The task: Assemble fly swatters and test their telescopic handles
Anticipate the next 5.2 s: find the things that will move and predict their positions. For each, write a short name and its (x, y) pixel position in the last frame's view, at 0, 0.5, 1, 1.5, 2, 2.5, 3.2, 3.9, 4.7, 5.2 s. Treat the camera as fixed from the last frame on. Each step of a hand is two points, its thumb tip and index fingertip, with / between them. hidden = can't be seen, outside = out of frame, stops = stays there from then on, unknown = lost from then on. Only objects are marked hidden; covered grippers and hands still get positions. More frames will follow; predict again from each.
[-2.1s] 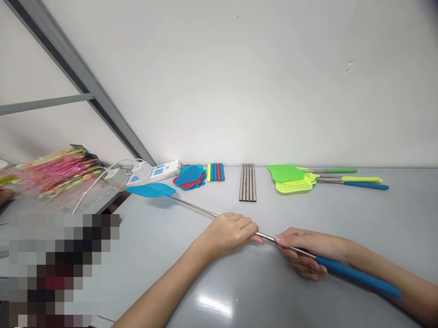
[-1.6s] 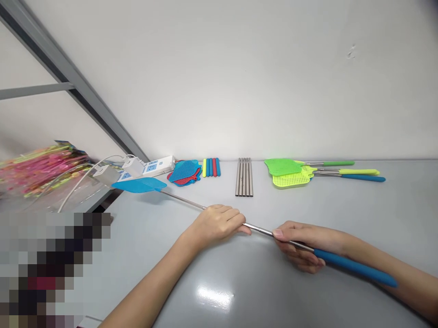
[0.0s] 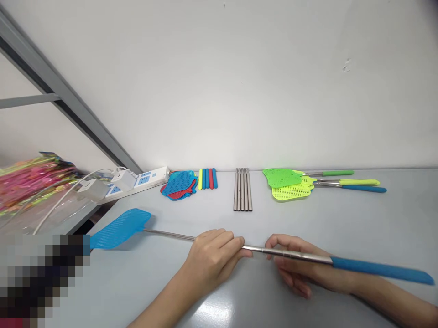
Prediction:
blue fly swatter with telescopic metal shaft and blue grip: (255, 249) (253, 251) (249, 249) (244, 243) (241, 233) (242, 232) (248, 232) stops
left hand: (246, 251)/(239, 251) (254, 254)/(247, 249) (248, 252)/(235, 248) (240, 246)/(226, 243) (233, 236)/(222, 236) (231, 232)/(221, 235) (232, 233)/(225, 236) (230, 233)/(225, 233) (233, 233)/(228, 234) (233, 234)/(229, 234)
right hand: (276, 261)/(270, 261) (279, 242)/(299, 277) (280, 246)/(305, 278) (283, 240)/(308, 266) (285, 233)/(309, 255) (285, 230)/(307, 254) (280, 232)/(299, 255) stops

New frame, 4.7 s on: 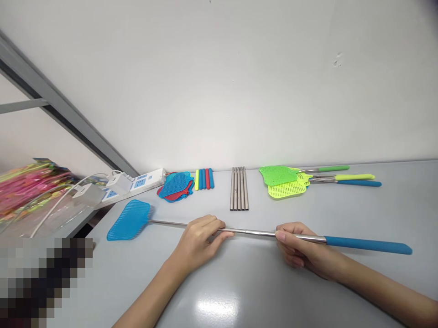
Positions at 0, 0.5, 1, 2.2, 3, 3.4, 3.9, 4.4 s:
blue fly swatter with telescopic metal shaft and blue grip: (244, 231) (244, 231) (242, 231) (234, 225) (234, 226) (234, 226) (235, 224) (232, 239)
left hand: (229, 233)/(225, 234) (229, 234)/(226, 234) (228, 233)/(225, 234) (226, 229)/(225, 229) (226, 229)/(225, 230) (227, 231)/(224, 230) (227, 228)/(224, 227) (246, 240)/(254, 236)
right hand: (276, 233)/(293, 252) (277, 232)/(295, 252) (276, 230)/(296, 252) (278, 217)/(289, 234) (278, 219)/(287, 239) (279, 217)/(288, 240) (279, 217)/(287, 240) (274, 224)/(277, 260)

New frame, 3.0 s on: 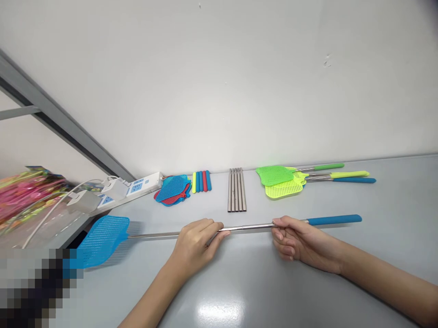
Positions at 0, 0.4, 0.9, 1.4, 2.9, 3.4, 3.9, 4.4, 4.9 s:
blue fly swatter with telescopic metal shaft and blue grip: (232, 228) (232, 228) (232, 226) (229, 242) (238, 238) (241, 238) (244, 236) (254, 243) (256, 241)
left hand: (223, 232)/(223, 232) (225, 233)/(222, 232) (224, 230)/(222, 229) (243, 242)/(251, 237) (238, 239)/(232, 240) (230, 237)/(227, 239) (232, 237)/(230, 243) (241, 243)/(238, 248) (248, 246)/(243, 249)
right hand: (275, 219)/(284, 239) (276, 218)/(285, 240) (276, 218)/(285, 240) (271, 225)/(274, 261) (269, 232)/(295, 260) (273, 234)/(299, 264) (274, 231)/(301, 257) (272, 240)/(292, 266) (270, 236)/(287, 262)

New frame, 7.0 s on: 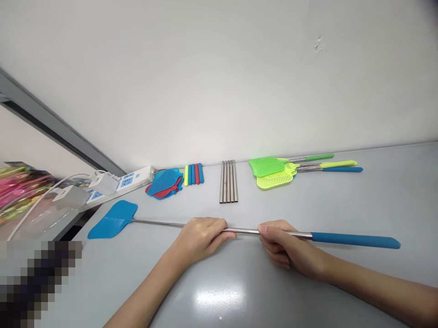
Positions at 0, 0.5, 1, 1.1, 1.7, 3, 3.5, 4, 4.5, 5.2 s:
blue fly swatter with telescopic metal shaft and blue grip: (243, 231) (245, 230) (243, 231) (243, 230) (242, 228) (244, 222) (244, 223) (244, 222) (241, 222) (235, 218)
left hand: (232, 234)/(219, 237) (228, 234)/(213, 238) (219, 234)/(205, 238) (218, 233)/(204, 237) (208, 229)/(195, 236) (195, 223)/(185, 233) (195, 222)/(186, 231) (196, 222)/(187, 230) (196, 221)/(186, 231) (194, 218)/(185, 229)
right hand: (260, 228)/(278, 248) (261, 227)/(281, 248) (262, 228)/(282, 248) (262, 228)/(282, 247) (264, 225)/(284, 243) (271, 219)/(293, 236) (270, 219)/(292, 237) (267, 216)/(289, 233) (268, 212)/(290, 233) (273, 210)/(292, 229)

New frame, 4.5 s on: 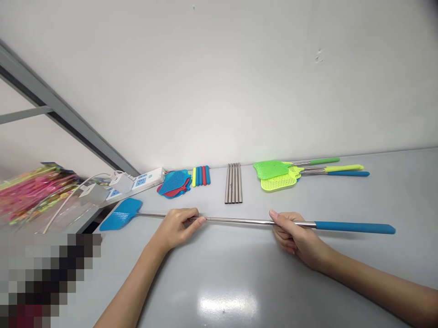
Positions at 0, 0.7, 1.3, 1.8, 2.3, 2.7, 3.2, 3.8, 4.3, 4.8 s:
blue fly swatter with telescopic metal shaft and blue grip: (245, 221) (239, 217) (238, 217) (234, 221) (230, 229) (229, 232) (231, 231) (233, 229) stops
left hand: (202, 219)/(193, 228) (201, 216)/(193, 226) (209, 219)/(198, 228) (224, 225)/(220, 226) (252, 235)/(251, 233) (254, 237)/(252, 243) (251, 235)/(243, 242) (243, 232)/(236, 240) (243, 232)/(238, 239) (230, 230)/(226, 238)
right hand: (271, 212)/(291, 233) (276, 210)/(294, 229) (273, 209)/(291, 231) (270, 214)/(287, 236) (261, 226)/(280, 247) (262, 230)/(281, 248) (265, 225)/(285, 244) (268, 225)/(288, 243) (271, 226)/(292, 241) (274, 225)/(294, 238)

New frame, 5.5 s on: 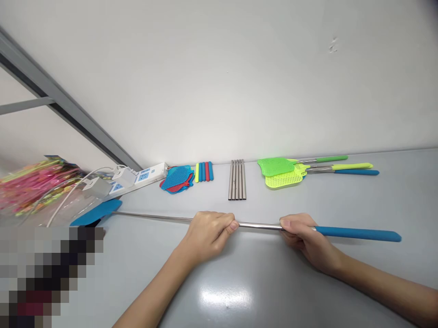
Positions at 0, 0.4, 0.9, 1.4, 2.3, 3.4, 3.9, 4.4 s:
blue fly swatter with telescopic metal shaft and blue grip: (239, 224) (238, 224) (239, 224) (241, 220) (222, 220) stops
left hand: (234, 223)/(225, 237) (233, 223)/(225, 236) (231, 222)/(222, 235) (228, 219)/(221, 232) (226, 220)/(218, 232) (221, 220)/(213, 231) (225, 224)/(217, 228) (219, 221)/(209, 227)
right hand: (281, 224)/(302, 237) (282, 224)/(304, 238) (290, 223)/(310, 238) (293, 217)/(315, 231) (295, 220)/(315, 238) (297, 220)/(318, 238) (298, 219)/(319, 236) (305, 216)/(321, 234)

